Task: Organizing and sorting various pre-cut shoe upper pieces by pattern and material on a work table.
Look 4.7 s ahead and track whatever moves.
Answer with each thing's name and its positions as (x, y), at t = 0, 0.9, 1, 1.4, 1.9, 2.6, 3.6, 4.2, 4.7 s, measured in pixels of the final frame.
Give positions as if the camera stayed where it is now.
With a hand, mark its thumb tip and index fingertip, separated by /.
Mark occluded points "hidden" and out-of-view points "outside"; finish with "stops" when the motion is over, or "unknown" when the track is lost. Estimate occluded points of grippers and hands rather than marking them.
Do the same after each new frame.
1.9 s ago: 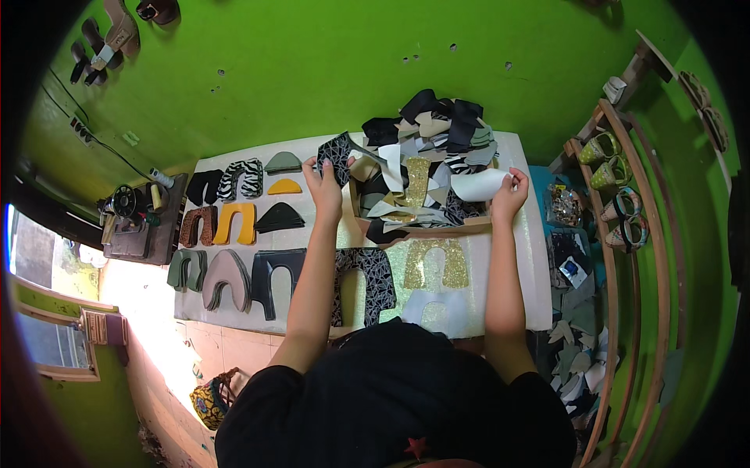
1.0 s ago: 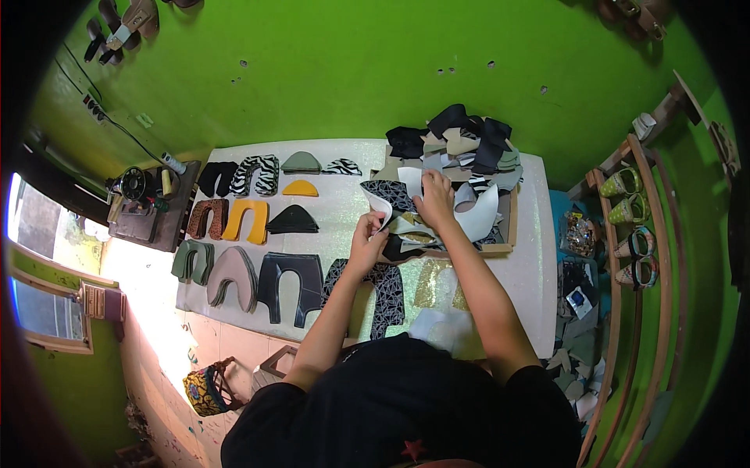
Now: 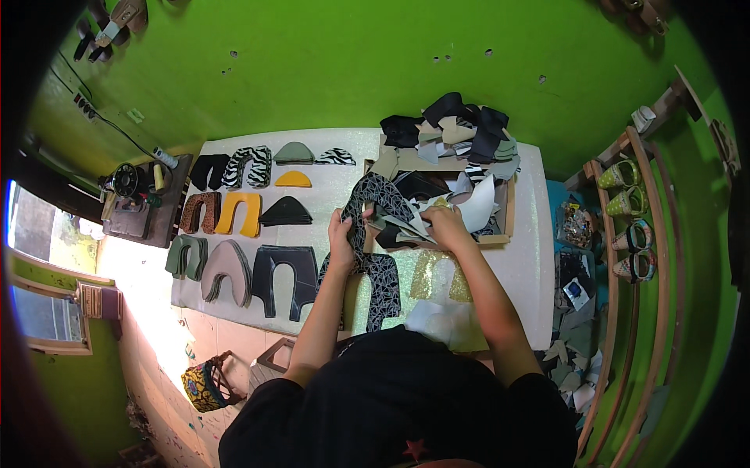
black floral-patterned shoe upper with white backing: (376, 194) (387, 199) (425, 215) (459, 191) (461, 202) (463, 211) stops
white shoe upper piece: (477, 206) (464, 179) (464, 172) hidden hidden hidden hidden hidden hidden
stack of glossy black shoe uppers: (417, 186) (417, 186) (417, 186) (417, 186) (422, 171) (429, 175) (438, 154) (395, 189) (316, 246)
left hand: (348, 218)/(353, 211) (355, 197)/(345, 192) (407, 214)/(400, 208) (467, 239)/(469, 213) (407, 180)/(405, 164) (412, 188)/(407, 180) (404, 142)/(404, 133) (347, 171)/(344, 162) (308, 221)/(314, 224)
right hand: (429, 228)/(422, 217) (466, 188)/(468, 189) (467, 183)/(469, 183) (484, 170)/(481, 171) (461, 207)/(476, 183) (449, 189)/(454, 166) (450, 166)/(476, 138) (456, 161)/(451, 153) (402, 216)/(400, 209)

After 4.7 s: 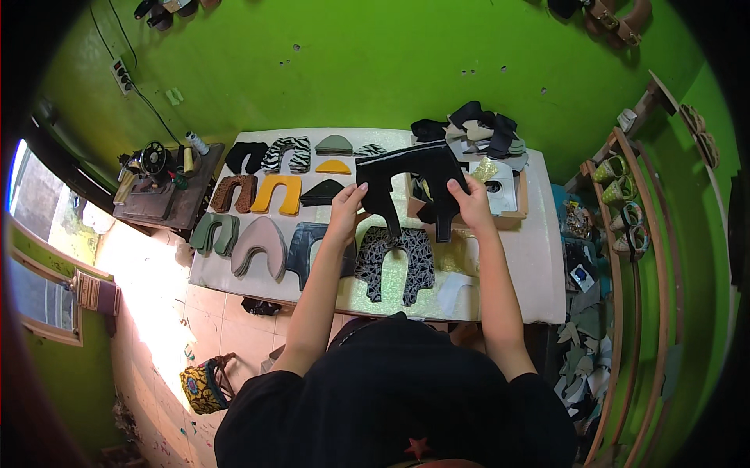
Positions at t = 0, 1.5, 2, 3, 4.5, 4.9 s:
stack of glossy black shoe uppers: (409, 168) (380, 216) (332, 230) (321, 236) stops
left hand: (365, 186)/(368, 191) (353, 224)/(348, 219) (308, 231)/(307, 230) (293, 243)/(294, 243) (411, 223)/(408, 204) (435, 208)/(440, 202)
right hand: (449, 180)/(444, 178) (402, 227)/(435, 220) (365, 241)/(372, 237) (351, 259)/(354, 247) (472, 206)/(468, 193) (472, 208)/(466, 204)

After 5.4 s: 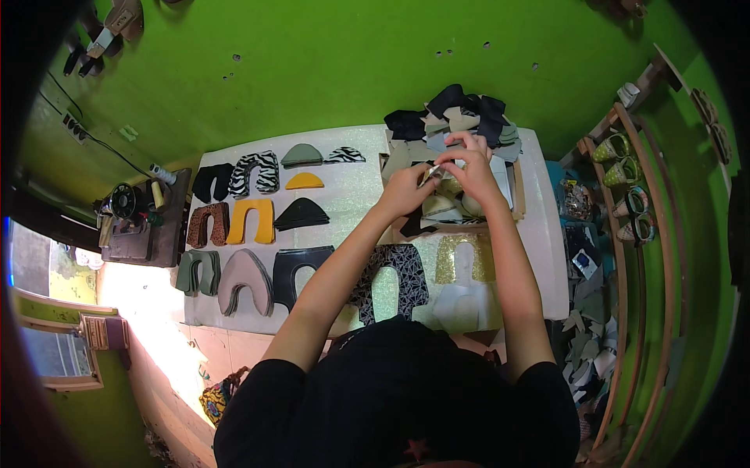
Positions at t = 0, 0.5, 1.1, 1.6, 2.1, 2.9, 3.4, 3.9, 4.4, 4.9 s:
gold glitter shoe upper: (432, 174) (392, 161) (386, 164) (381, 181) (390, 195) (375, 250) (377, 259) (386, 269) (386, 256) (385, 258)
gold glitter shoe upper: (471, 170) (475, 166) (451, 171) (442, 165) (424, 193) (392, 240) (388, 264) (398, 264) (395, 253) (393, 255)
left hand: (438, 183)/(432, 175) (388, 143)/(399, 155) (379, 156)/(394, 158) (377, 176)/(389, 170) (408, 215)/(402, 202) (380, 240)/(381, 235) (374, 252)/(372, 247) (376, 273)/(382, 268) (379, 257)/(377, 255) (378, 258)/(378, 258)
right hand: (445, 167)/(441, 161) (439, 189)/(442, 178) (458, 153)/(461, 154) (445, 156)/(444, 150) (416, 205)/(423, 189) (385, 257)/(395, 243) (395, 267)/(394, 257) (403, 268)/(402, 251) (410, 253)/(412, 251) (408, 257)/(406, 260)

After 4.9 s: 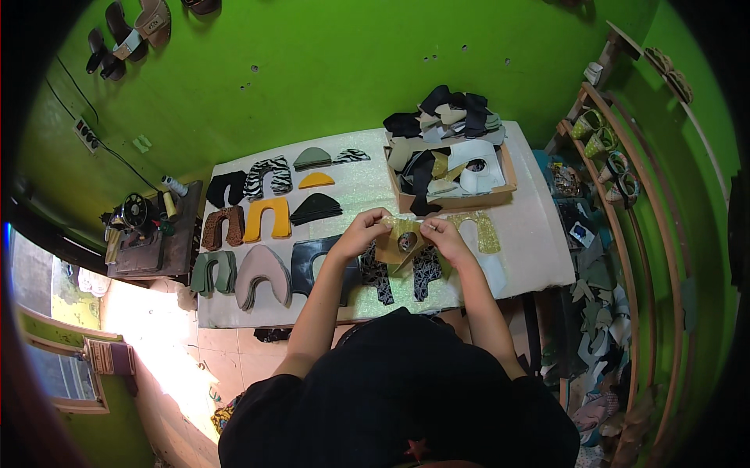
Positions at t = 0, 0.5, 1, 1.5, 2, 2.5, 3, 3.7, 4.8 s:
gold glitter shoe upper: (398, 230) (405, 224) (431, 227) (450, 229) (459, 245) (466, 222) stops
gold glitter shoe upper: (405, 227) (412, 222) (436, 225) (455, 228) (464, 244) (469, 221) stops
cardboard box of shoe upper pieces: (450, 174) (450, 174) (450, 174) (450, 174) (450, 174) (450, 174) (450, 174) (451, 176) (479, 174)
left hand: (393, 227)/(393, 228) (391, 218)/(389, 216) (416, 236)/(414, 230) (435, 231)/(440, 229) (447, 240)/(453, 239) (454, 225)/(451, 222) (447, 231)/(440, 215) (396, 190)/(380, 184) (427, 188)/(415, 171)
right hand: (419, 228)/(417, 233) (431, 222)/(432, 224) (452, 217)/(451, 223) (456, 243)/(460, 216) (470, 242)/(474, 234) (484, 224)/(488, 220) (482, 231)/(486, 225) (503, 183)/(509, 174) (538, 185)/(534, 175)

